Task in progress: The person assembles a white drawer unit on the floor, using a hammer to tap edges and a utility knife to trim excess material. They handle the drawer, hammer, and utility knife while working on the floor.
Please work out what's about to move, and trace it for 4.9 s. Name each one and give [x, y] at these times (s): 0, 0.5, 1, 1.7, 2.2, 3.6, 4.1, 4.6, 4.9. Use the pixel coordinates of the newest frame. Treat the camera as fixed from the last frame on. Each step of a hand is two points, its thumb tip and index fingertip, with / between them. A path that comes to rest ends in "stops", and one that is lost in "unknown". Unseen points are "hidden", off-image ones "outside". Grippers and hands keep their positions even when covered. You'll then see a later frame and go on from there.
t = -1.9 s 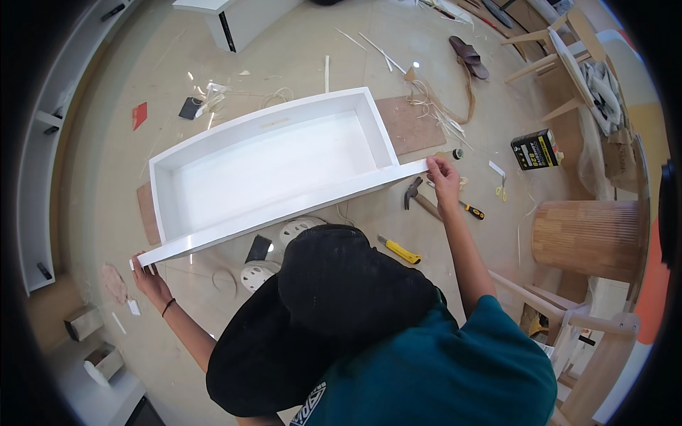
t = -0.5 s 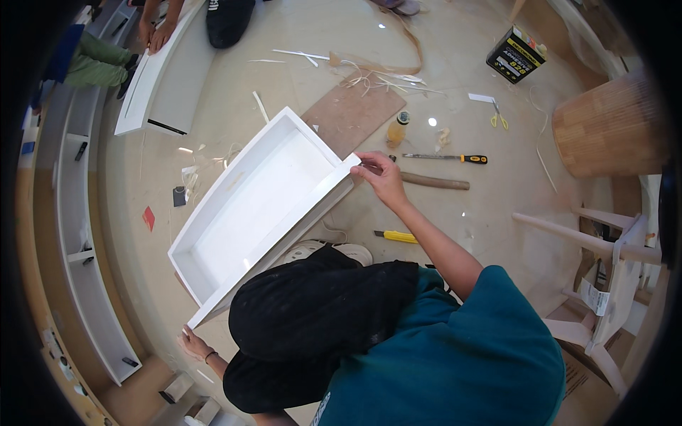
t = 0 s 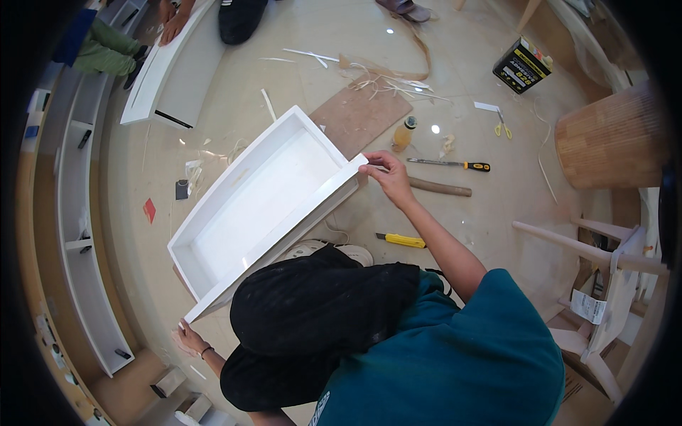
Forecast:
white edge banding strip: [272, 237] [273, 237] [275, 237] [270, 246] [267, 218] stops
left hand: [180, 318]/[179, 324] [181, 319]/[180, 323] [180, 321]/[182, 322] [170, 303]/[162, 304] [283, 195]/[278, 192] [346, 164]/[334, 161] [348, 164]/[335, 160] [347, 149]/[328, 136] [168, 198]/[154, 194]
right hand: [360, 168]/[362, 157] [362, 166]/[364, 155] [370, 157]/[368, 145] [373, 147]/[376, 140] [449, 197]/[461, 193] [465, 229]/[474, 230] [465, 230]/[473, 230] [467, 229]/[476, 227] [468, 216]/[477, 214]

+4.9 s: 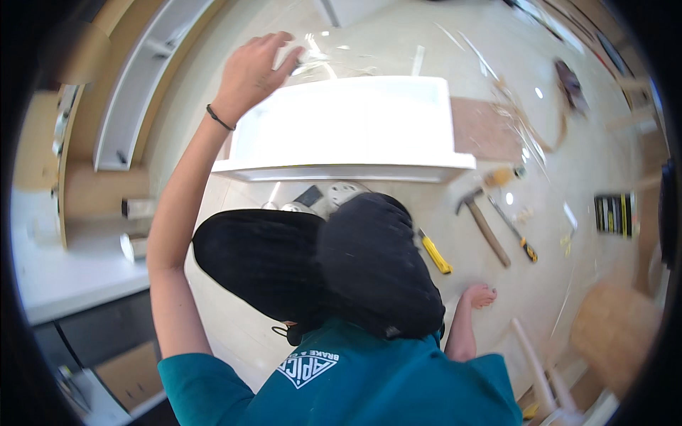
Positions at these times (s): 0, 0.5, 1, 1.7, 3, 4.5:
white edge banding strip: [343, 159] [340, 171] stops
left hand: [296, 53]/[283, 41] [190, 168]/[196, 167] [196, 166]/[193, 169] [199, 167]/[191, 168] [441, 166]/[432, 162] [464, 172]/[457, 158]
right hand: [488, 281]/[495, 286] [466, 158]/[478, 155] [453, 158]/[462, 163] [463, 158]/[465, 162] [452, 162]/[466, 164] [490, 172]/[484, 175]

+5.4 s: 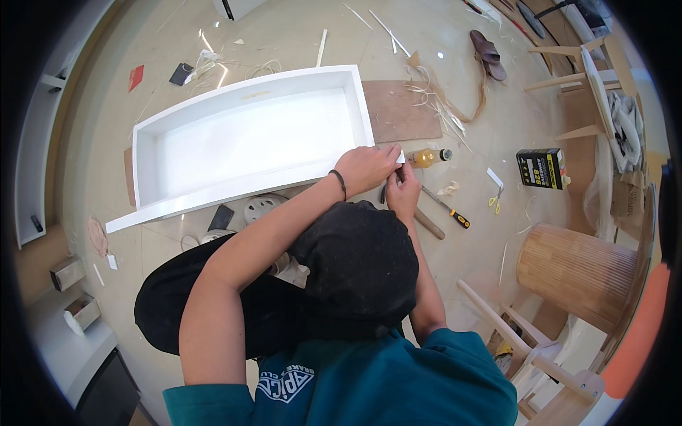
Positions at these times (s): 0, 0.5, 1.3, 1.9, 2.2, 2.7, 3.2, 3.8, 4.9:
white edge banding strip: [254, 186] [257, 184] [263, 177] [194, 191] [212, 193] [243, 188] [256, 182] [240, 189] [236, 190]
left hand: [393, 168]/[389, 151] [393, 167]/[388, 156] [173, 90]/[167, 79] [112, 217]/[116, 212] [117, 219]/[118, 214] [110, 227]/[114, 221] stops
right hand: [390, 167]/[395, 157] [388, 171]/[394, 157] [412, 142]/[409, 138] [418, 134]/[421, 134] [430, 154]/[428, 151] [408, 167]/[409, 152] [407, 164]/[405, 152] [411, 162]/[409, 150] [405, 161]/[411, 152]

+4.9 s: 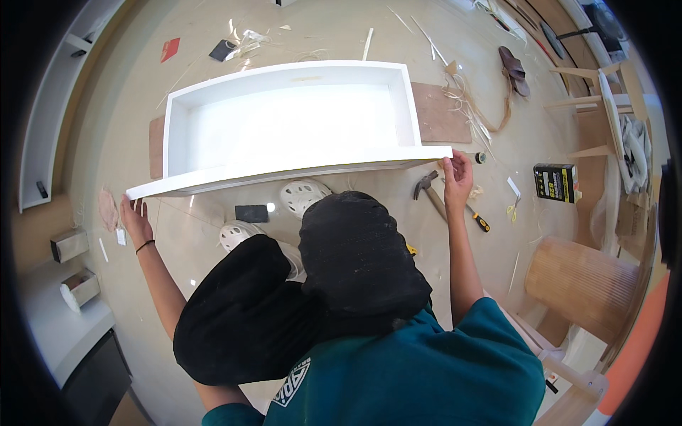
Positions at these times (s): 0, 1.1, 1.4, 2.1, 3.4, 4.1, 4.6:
white edge banding strip: [290, 164] [255, 163] [258, 161] [261, 163] [281, 165] stops
claw hammer with wooden handle: [437, 201] hidden hidden hidden [434, 205] [472, 185] [473, 185]
left hand: [123, 195]/[128, 194] [130, 190]/[139, 180] [136, 183]/[142, 179] [137, 184]/[142, 178] [261, 155]/[264, 135] [396, 161]/[383, 152] [398, 161]/[382, 154]
right hand: [446, 159]/[451, 152] [452, 154]/[451, 141] [453, 154]/[452, 141] [455, 144]/[449, 143] [427, 205]/[435, 200] [462, 164]/[466, 171] [461, 163]/[466, 168]

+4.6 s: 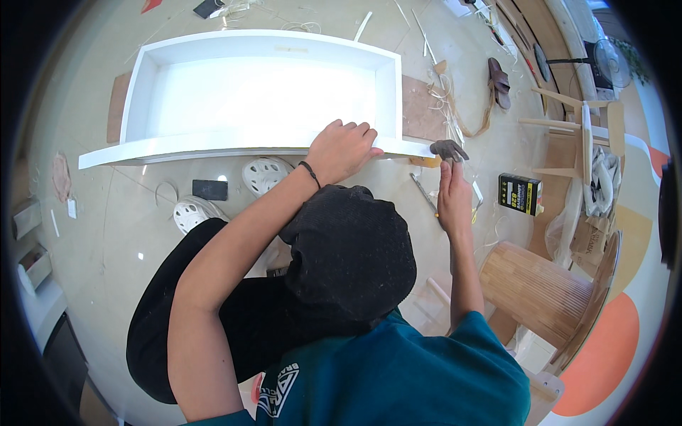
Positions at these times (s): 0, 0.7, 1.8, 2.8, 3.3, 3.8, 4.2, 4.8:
claw hammer with wooden handle: [453, 189] [453, 189] [451, 195] [435, 195] [419, 189] [408, 187] [400, 180] [375, 168]
left hand: [380, 152]/[363, 142] [380, 152]/[363, 140] [380, 151]/[364, 138] [373, 133]/[366, 133] [338, 149]/[335, 135] [235, 149]/[240, 135] [223, 145]/[227, 129] [226, 144]/[229, 129]
right hand: [443, 164]/[445, 170] [446, 161]/[448, 169] [457, 159]/[443, 170] [434, 161]/[426, 169] [418, 155]/[412, 167] [404, 155]/[399, 167] [392, 147]/[389, 160] [357, 141]/[360, 149]

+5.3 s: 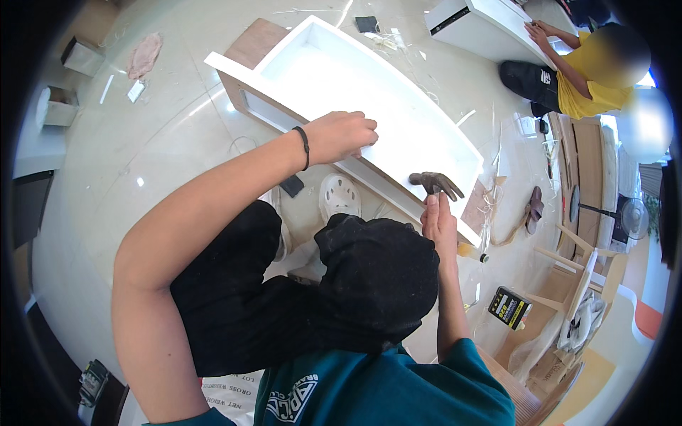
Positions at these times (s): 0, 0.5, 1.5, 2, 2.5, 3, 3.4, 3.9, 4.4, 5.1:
claw hammer with wooden handle: [434, 222] [420, 201] [381, 158] [360, 132] [341, 117] [317, 105] [303, 97] [281, 81] [273, 73] [301, 97]
left hand: [354, 153]/[362, 144] [309, 124]/[317, 111] [319, 108]/[317, 110] [220, 52]/[212, 56] [236, 57]/[231, 57] [237, 57]/[236, 59] [236, 56]/[237, 59] [223, 57]/[235, 64] [199, 60]/[235, 58] [251, 58]/[242, 56]
right hand: [432, 196]/[426, 198] [415, 177]/[411, 179] [366, 137]/[367, 146] [337, 111]/[344, 116] [318, 95]/[328, 101] [290, 74]/[303, 93] [272, 62]/[286, 81] [244, 51]/[261, 66] [232, 48]/[252, 61] [265, 66]/[282, 82]

